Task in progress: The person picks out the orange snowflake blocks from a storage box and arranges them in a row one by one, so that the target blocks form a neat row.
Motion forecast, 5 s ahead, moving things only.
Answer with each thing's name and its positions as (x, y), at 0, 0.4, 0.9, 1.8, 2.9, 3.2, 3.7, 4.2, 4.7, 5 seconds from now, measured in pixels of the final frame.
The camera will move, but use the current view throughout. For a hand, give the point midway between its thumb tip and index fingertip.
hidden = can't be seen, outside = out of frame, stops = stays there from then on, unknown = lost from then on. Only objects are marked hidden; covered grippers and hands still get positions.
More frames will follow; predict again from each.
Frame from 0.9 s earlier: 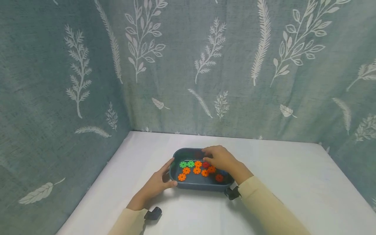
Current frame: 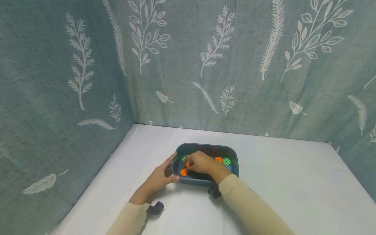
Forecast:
orange snowflake block: (184, 172) (182, 172) (183, 169) (198, 166) (213, 158) (220, 155) (230, 154) (238, 152) (240, 156) (239, 157)
right hand: (180, 167) (177, 171) (179, 168) (192, 164) (208, 158) (215, 156) (224, 153) (233, 152) (236, 154) (235, 155)

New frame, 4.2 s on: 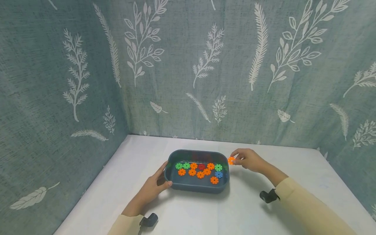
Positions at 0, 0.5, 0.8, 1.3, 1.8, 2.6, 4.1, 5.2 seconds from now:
right hand: (226, 160) (230, 163) (229, 163) (229, 165) (229, 165) (214, 156) (177, 167) (177, 172)

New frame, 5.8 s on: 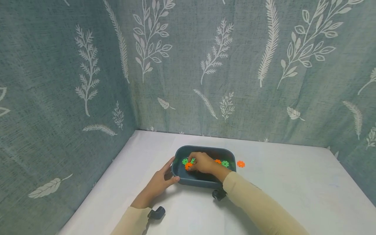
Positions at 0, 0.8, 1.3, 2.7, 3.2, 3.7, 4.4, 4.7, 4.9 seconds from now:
orange snowflake block: (189, 166) (200, 166) (215, 160) (247, 158) (251, 161) (251, 163) stops
right hand: (184, 166) (195, 165) (210, 159) (241, 158) (246, 161) (246, 163) stops

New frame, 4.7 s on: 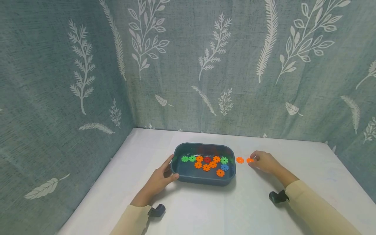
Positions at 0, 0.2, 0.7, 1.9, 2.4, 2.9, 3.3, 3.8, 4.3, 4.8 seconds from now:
orange snowflake block: (220, 173) (220, 173) (220, 173) (220, 173) (220, 173) (220, 173) (211, 171) (204, 168) stops
right hand: (244, 161) (244, 161) (244, 161) (229, 155) (212, 156) (203, 165) (198, 164) (193, 159) (199, 166) (200, 167)

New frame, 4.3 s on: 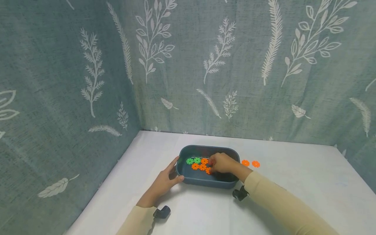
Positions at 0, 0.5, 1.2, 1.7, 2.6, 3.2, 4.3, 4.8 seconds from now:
orange snowflake block: (209, 170) (210, 170) (209, 169) (212, 166) (228, 160) (243, 159) (260, 162) (266, 163)
right hand: (204, 169) (205, 169) (205, 168) (207, 165) (223, 159) (238, 159) (255, 162) (260, 163)

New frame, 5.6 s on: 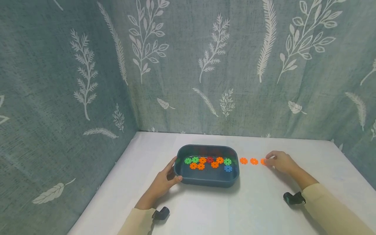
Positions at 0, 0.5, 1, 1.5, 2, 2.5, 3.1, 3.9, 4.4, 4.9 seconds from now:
right hand: (260, 161) (259, 163) (259, 163) (259, 163) (259, 161) (250, 152) (227, 149) (208, 157) (203, 158) (200, 159)

